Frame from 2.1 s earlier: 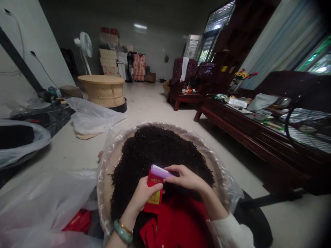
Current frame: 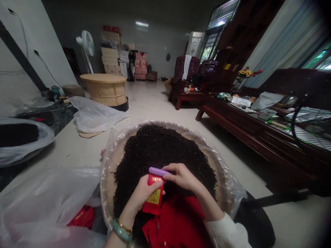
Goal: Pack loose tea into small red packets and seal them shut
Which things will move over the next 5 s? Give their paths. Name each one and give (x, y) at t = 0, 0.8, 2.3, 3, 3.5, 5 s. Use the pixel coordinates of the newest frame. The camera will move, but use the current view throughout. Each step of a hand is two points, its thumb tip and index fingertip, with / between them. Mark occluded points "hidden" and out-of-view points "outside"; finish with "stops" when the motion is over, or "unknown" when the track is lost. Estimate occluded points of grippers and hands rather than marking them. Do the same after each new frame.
purple heat-sealing iron: (162, 173) (169, 165) (171, 177) stops
small red packet with gold label: (154, 194) (154, 194) (73, 215) stops
small red packet with gold label: hidden hidden hidden (163, 195) (156, 197) (149, 190)
left hand: (165, 181)/(160, 178) (158, 173)/(158, 175) (144, 170)/(147, 170) (163, 198)/(161, 181) (157, 194)/(160, 187) (148, 194)/(154, 177)
right hand: (163, 177)/(159, 173) (163, 170)/(163, 166) (162, 209)/(158, 208) (161, 190)/(160, 189) (164, 188)/(158, 180) (152, 187)/(145, 189)

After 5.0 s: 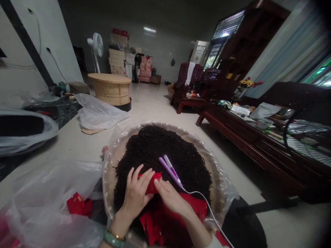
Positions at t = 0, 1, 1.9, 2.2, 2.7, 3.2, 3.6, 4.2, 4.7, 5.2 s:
small red packet with gold label: (149, 183) (136, 175) (141, 173) (147, 171) (149, 170) (149, 171) (144, 174) (154, 167) (153, 173) (140, 169)
handful of dark tea leaves: hidden hidden (164, 171) (166, 161) (161, 160) (155, 164) hidden hidden hidden hidden
left hand: (147, 187)/(154, 172) (139, 177)/(135, 166) (144, 175)/(141, 163) (148, 174)/(147, 162) (148, 174)/(148, 161) (151, 173)/(148, 161) (151, 174)/(149, 160) (153, 173)/(150, 160) (156, 175)/(157, 166) (146, 172)/(141, 163)
right hand: (153, 179)/(146, 183) (146, 190)/(151, 163) (162, 160)/(162, 162) (172, 153)/(166, 153) (173, 149)/(163, 150) (159, 163)/(156, 157) (155, 170)/(158, 171) (162, 162)/(163, 165) (153, 170)/(159, 181) (158, 201)/(157, 169)

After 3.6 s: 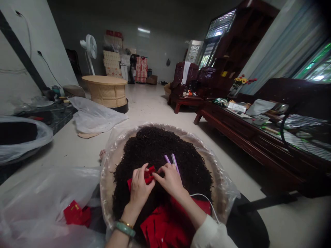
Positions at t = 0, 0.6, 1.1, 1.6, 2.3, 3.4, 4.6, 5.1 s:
small red packet with gold label: (143, 178) (153, 171) (152, 177) (138, 174) (140, 174) (150, 176) (154, 178) (153, 176)
left hand: (150, 177)/(148, 164) (152, 177)/(149, 164) (155, 179)/(156, 169) (145, 176)/(139, 167) (145, 176)/(139, 166) (152, 180)/(148, 164) (152, 171)/(155, 172) (152, 167)/(153, 171)
right hand: (155, 173)/(157, 175) (161, 165)/(162, 168) (152, 174)/(158, 185) (159, 206)/(156, 172) (159, 188)/(152, 179) (157, 172)/(154, 168) (156, 160)/(157, 154) (162, 150)/(154, 154)

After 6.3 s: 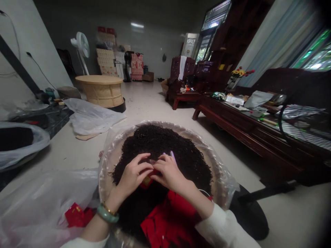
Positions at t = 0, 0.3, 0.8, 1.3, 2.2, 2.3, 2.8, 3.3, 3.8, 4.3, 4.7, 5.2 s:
purple heat-sealing iron: (173, 156) (173, 156) (173, 156) (173, 156) (173, 156) (173, 156) (173, 156) (173, 156) (170, 160) (167, 160) (154, 176) (154, 176)
small red packet with gold label: (149, 176) (149, 170) (148, 180) (145, 180) (150, 186) (151, 188) (151, 187) (150, 192) (149, 189) (147, 189) (149, 194) (148, 197)
left hand: (149, 168)/(153, 168) (153, 183)/(152, 167) (154, 189)/(153, 178) (152, 187)/(150, 177) (158, 190)/(155, 179) (156, 185)/(155, 177) (153, 177)/(155, 174) (153, 175)/(152, 177) (157, 182)/(155, 179) (155, 183)/(153, 178) (159, 186)/(155, 182) (157, 184)/(154, 182)
right hand: (151, 174)/(150, 172) (156, 165)/(153, 169) (157, 173)/(155, 173) (155, 176)/(151, 172) (153, 174)/(155, 180) (153, 175)/(155, 179) (154, 174)/(158, 178) (152, 177)/(154, 180) (166, 163)/(169, 155) (168, 164)/(166, 158) (156, 178)/(152, 174) (156, 177)/(151, 176)

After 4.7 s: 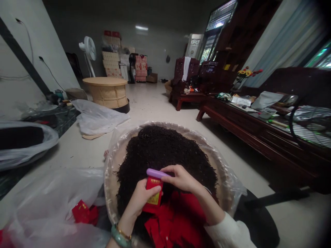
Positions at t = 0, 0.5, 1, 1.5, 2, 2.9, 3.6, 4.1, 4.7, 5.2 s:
purple heat-sealing iron: (160, 175) (160, 176) (160, 177) (159, 177) (158, 175) (169, 163) (174, 175) stops
small red packet with gold label: (153, 194) (153, 197) (153, 198) (152, 199) (152, 196) (152, 195) (152, 201) (145, 197) (85, 213) (85, 213)
left hand: (163, 186)/(159, 182) (162, 184)/(158, 182) (152, 173)/(155, 173) (151, 173)/(154, 173) (156, 177)/(156, 175) (153, 175)/(157, 179) (158, 181)/(154, 191) (153, 185)/(152, 187) (127, 205)/(128, 194) (163, 219)/(168, 213)
right hand: (161, 178)/(156, 174) (160, 177)/(155, 176) (159, 179)/(156, 179) (159, 181)/(155, 179) (159, 179)/(155, 177) (169, 168)/(168, 159) (158, 184)/(159, 191) (160, 209)/(156, 202) (168, 192)/(164, 190) (187, 197)/(183, 193)

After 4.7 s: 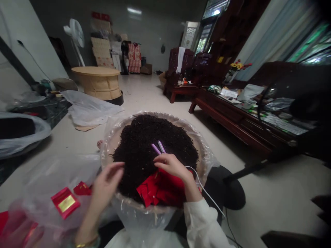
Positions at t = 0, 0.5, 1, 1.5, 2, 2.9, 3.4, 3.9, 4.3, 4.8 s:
small red packet with gold label: hidden hidden hidden (193, 194) (148, 178) (141, 175) (138, 166) (139, 159) (135, 161) (131, 159)
left hand: (121, 171)/(122, 166) (151, 183)/(155, 180) (160, 189)/(163, 187) (190, 193)/(193, 195) (149, 167)/(149, 170) (137, 164)/(142, 169) (136, 161)/(139, 162) (130, 157)/(134, 158) (134, 167)/(140, 153) (127, 164)/(130, 154)
right hand: (155, 164)/(152, 163) (170, 167)/(167, 165) (174, 162)/(171, 161) (183, 156)/(179, 155) (149, 169)/(144, 153) (142, 165)/(138, 168) (135, 171)/(139, 174) (139, 158)/(133, 161) (138, 157)/(131, 162) (146, 150)/(143, 157)

